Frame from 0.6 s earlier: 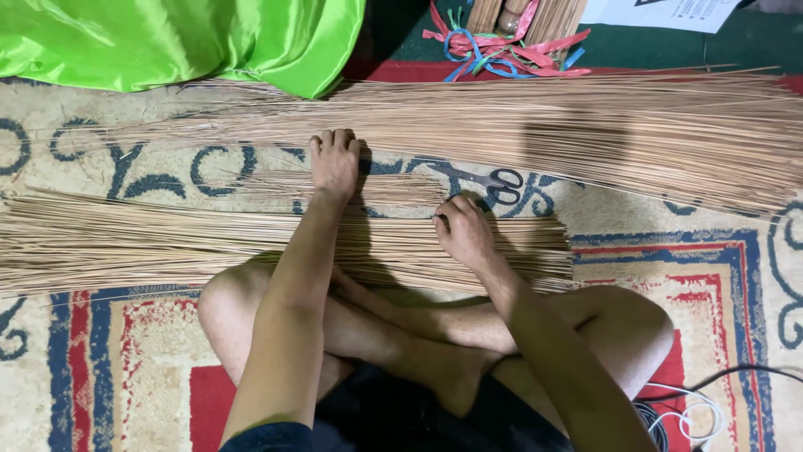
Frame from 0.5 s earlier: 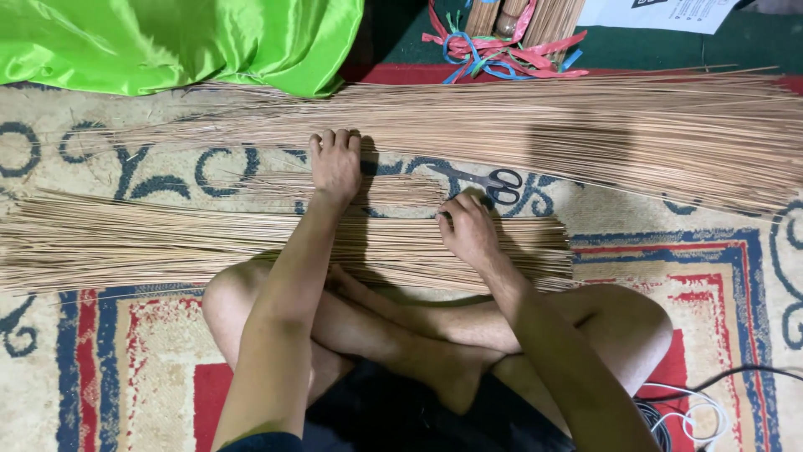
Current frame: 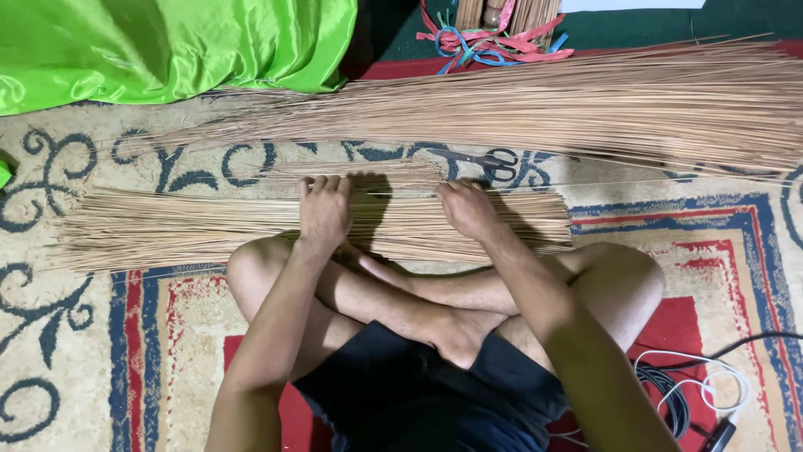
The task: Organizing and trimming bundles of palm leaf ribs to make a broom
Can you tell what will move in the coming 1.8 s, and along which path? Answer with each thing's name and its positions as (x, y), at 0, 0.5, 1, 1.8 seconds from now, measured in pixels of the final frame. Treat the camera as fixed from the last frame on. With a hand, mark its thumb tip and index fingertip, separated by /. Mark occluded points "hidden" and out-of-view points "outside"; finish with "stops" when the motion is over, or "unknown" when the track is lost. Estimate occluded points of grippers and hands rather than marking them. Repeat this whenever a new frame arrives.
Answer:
single thin palm leaf rib: (420, 185) (435, 195) (434, 200) (399, 201)
left hand: (345, 196)/(347, 190) (424, 208)/(427, 206) (366, 198)/(362, 198) (369, 202)/(368, 203)
right hand: (440, 202)/(436, 194) (446, 209)/(445, 206) (501, 209)/(502, 205) (499, 214)/(497, 205)

